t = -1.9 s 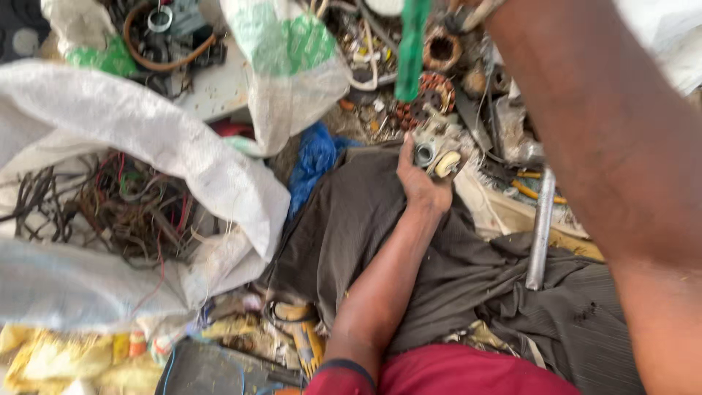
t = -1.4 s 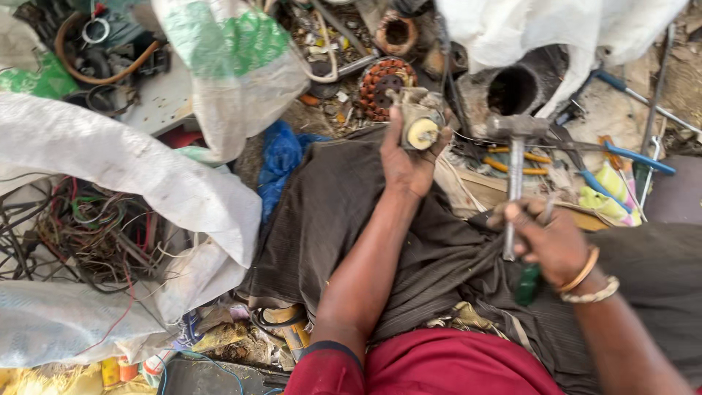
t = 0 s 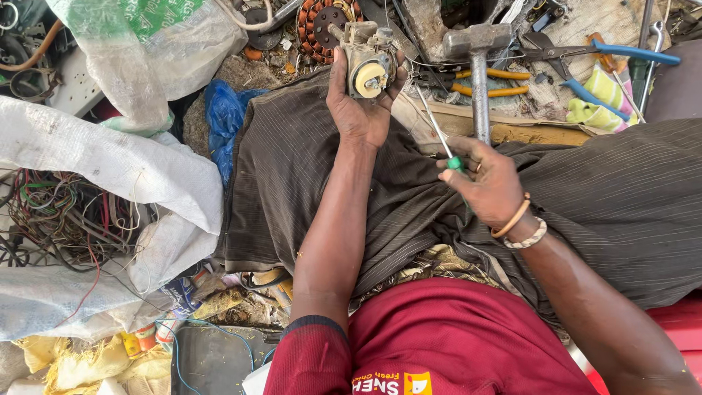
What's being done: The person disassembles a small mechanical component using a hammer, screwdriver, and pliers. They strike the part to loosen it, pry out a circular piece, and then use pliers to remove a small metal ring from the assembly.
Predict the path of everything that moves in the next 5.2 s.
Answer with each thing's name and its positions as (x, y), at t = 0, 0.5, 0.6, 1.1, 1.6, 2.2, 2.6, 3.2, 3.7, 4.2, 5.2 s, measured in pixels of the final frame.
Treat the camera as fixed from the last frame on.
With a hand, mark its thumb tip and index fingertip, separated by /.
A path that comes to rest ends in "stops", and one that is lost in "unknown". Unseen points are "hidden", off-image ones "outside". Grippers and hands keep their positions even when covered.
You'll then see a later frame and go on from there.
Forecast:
grey metal carburetor body: (370, 57) (370, 59) (370, 58) (376, 57) (363, 51) (380, 46) (374, 46) (364, 45) (380, 35) (374, 49) (372, 43)
green-handled screwdriver: (445, 146) (470, 132) (450, 150) (453, 152) (433, 159) (441, 152) (447, 147) stops
cream plastic ring-shaped float: (371, 80) (370, 83) (370, 84) (371, 85) (364, 76) (380, 72) (372, 71) (359, 75) (386, 68) (422, 55) (400, 43)
left hand: (332, 55)/(368, 40) (333, 55)/(372, 40) (334, 56)/(374, 40) (336, 56)/(378, 39) (324, 50)/(367, 29) (340, 50)/(384, 30) (335, 47)/(380, 24) (331, 49)/(360, 23) (353, 42)/(382, 30) (346, 40)/(368, 28) (340, 37)/(373, 24)
right hand: (446, 174)/(447, 140) (464, 156)/(470, 130) (453, 164)/(457, 140) (452, 171)/(459, 146) (437, 161)/(442, 140) (391, 88)/(395, 87) (389, 100)/(396, 95) (285, 46)/(286, 3) (382, 92)/(386, 48) (406, 69)/(429, 37) (410, 66)/(418, 16)

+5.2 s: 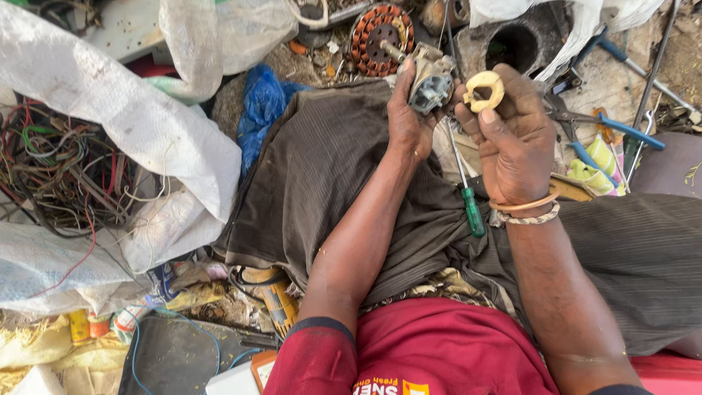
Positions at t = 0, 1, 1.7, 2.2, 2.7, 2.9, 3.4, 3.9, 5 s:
grey metal carburetor body: (429, 79) (456, 102) (455, 101) (441, 95) (435, 94) (438, 93) (438, 96) (439, 86) (439, 88)
yellow-handled pliers: (511, 131) (511, 131) (511, 131) (511, 131) (511, 131) (520, 129) (663, 171) outside (574, 202)
left hand: (403, 66)/(433, 63) (411, 76)/(456, 68) (433, 86)/(458, 87) (418, 78)/(439, 74) (415, 79)/(435, 77) (419, 77)/(436, 77) (417, 77)/(434, 75) (418, 76)/(432, 64) (431, 89)/(426, 62)
right hand: (489, 113)/(505, 72) (508, 153)/(512, 138) (463, 180)/(469, 161) (554, 122)/(565, 116) (501, 155)/(511, 126) (505, 155)/(512, 126) (610, 164)/(621, 171) (552, 165)/(535, 135) (494, 192)/(475, 189)

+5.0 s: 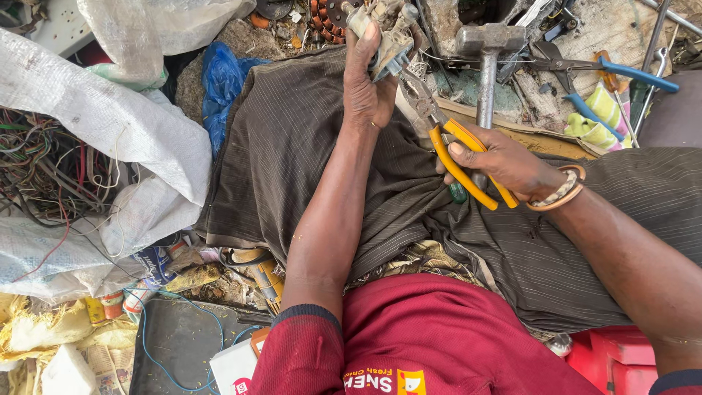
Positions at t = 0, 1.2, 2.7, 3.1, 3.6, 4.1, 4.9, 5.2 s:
grey metal carburetor body: (385, 37) (389, 45) (395, 53) (402, 59) (388, 50) (390, 49) (389, 51) (384, 49)
yellow-handled pliers: (448, 134) (443, 136) (431, 163) (433, 168) (439, 155) (440, 154) (442, 141) (431, 157)
left hand: (371, 39)/(370, 10) (355, 41)/(374, 28) (359, 53)/(385, 33) (372, 59)/(377, 23) (360, 47)/(363, 27) (357, 48)/(377, 26) (367, 52)/(367, 20) (353, 43)/(368, 17)
right hand: (452, 146)/(436, 145) (441, 147)/(424, 142) (437, 166)/(408, 186) (434, 178)/(421, 196) (438, 161)/(421, 156) (443, 163)/(419, 155) (438, 168)/(437, 122) (444, 166)/(416, 147)

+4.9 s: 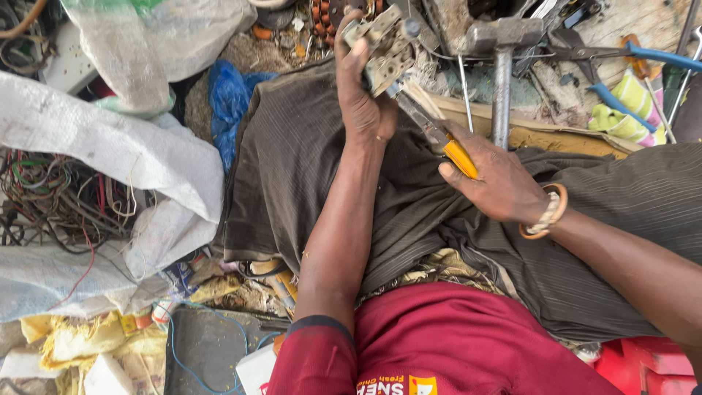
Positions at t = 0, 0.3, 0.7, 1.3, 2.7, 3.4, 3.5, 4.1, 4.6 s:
grey metal carburetor body: (385, 49) (380, 46) (383, 38) (445, 56) (442, 59) (444, 59) (444, 58) (441, 55) (392, 31)
yellow-handled pliers: (448, 143) (436, 159) (458, 139) (431, 136) stops
small metal ring fitting: (394, 90) (387, 86) (394, 71) (445, 98) (445, 98) (447, 99) (444, 97) (441, 96) (452, 103)
left hand: (362, 53)/(360, 16) (346, 44)/(361, 12) (352, 42)/(355, 11) (426, 53)/(422, 20) (428, 52)/(424, 15) (425, 51)/(423, 16) (423, 52)/(422, 16) (418, 50)/(417, 15) (356, 27)/(355, 13)
right hand: (444, 171)/(441, 122) (450, 171)/(421, 148) (450, 154)/(450, 135) (455, 104)/(441, 114) (459, 102)/(447, 110) (457, 101)/(442, 114) (456, 102)/(445, 111) (456, 104)/(441, 112) (466, 109)/(450, 98)

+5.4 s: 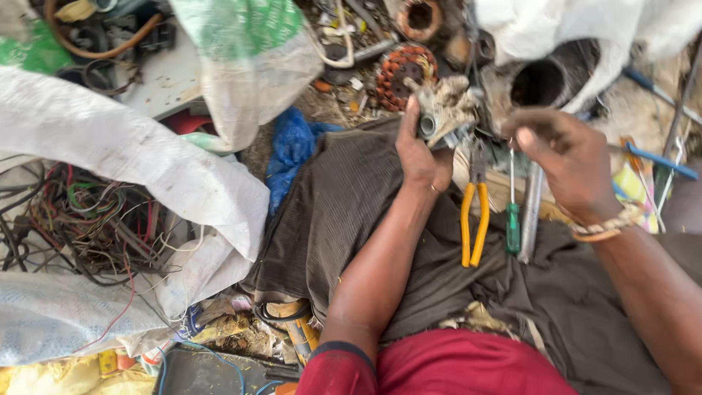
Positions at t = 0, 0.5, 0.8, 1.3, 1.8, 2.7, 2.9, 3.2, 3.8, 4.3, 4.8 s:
grey metal carburetor body: (448, 110) (481, 141) (494, 158) (518, 147) (418, 113) (489, 92) (486, 98) (491, 95) (493, 103) (500, 101) (494, 101)
yellow-handled pliers: (476, 195) (476, 195) (476, 195) (476, 195) (472, 195) (603, 138) stops
metal-handled hammer: (533, 192) (533, 192) (533, 192) (533, 192) (533, 192) (533, 192) (554, 153) (584, 141) (632, 100) (646, 104) (621, 116)
left hand: (410, 96)/(431, 80) (447, 123)/(473, 103) (465, 132)/(489, 120) (498, 199)/(500, 136) (422, 115)/(400, 107) (497, 116)/(471, 83) (490, 124)/(475, 74) (500, 126)/(482, 65) (502, 135)/(482, 70) stops
right hand: (515, 129)/(509, 117) (514, 181)/(526, 144) (481, 197)/(545, 140) (523, 173)/(535, 144) (461, 196)/(479, 167) (538, 155)/(546, 162) (512, 168)/(508, 165) (530, 158)/(526, 155) (560, 144)/(571, 120) (565, 137)/(585, 109) (560, 143)/(574, 116)

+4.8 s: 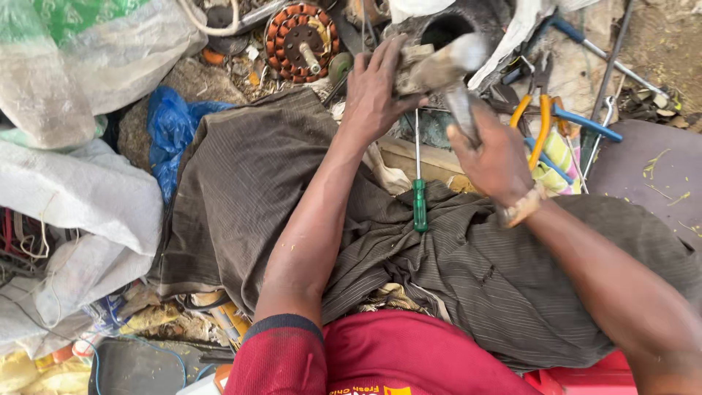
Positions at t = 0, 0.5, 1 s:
metal-handled hammer: (458, 103) (477, 91) (499, 146)
right hand: (458, 122)/(475, 88) (471, 114)/(486, 101) (489, 130)/(497, 120)

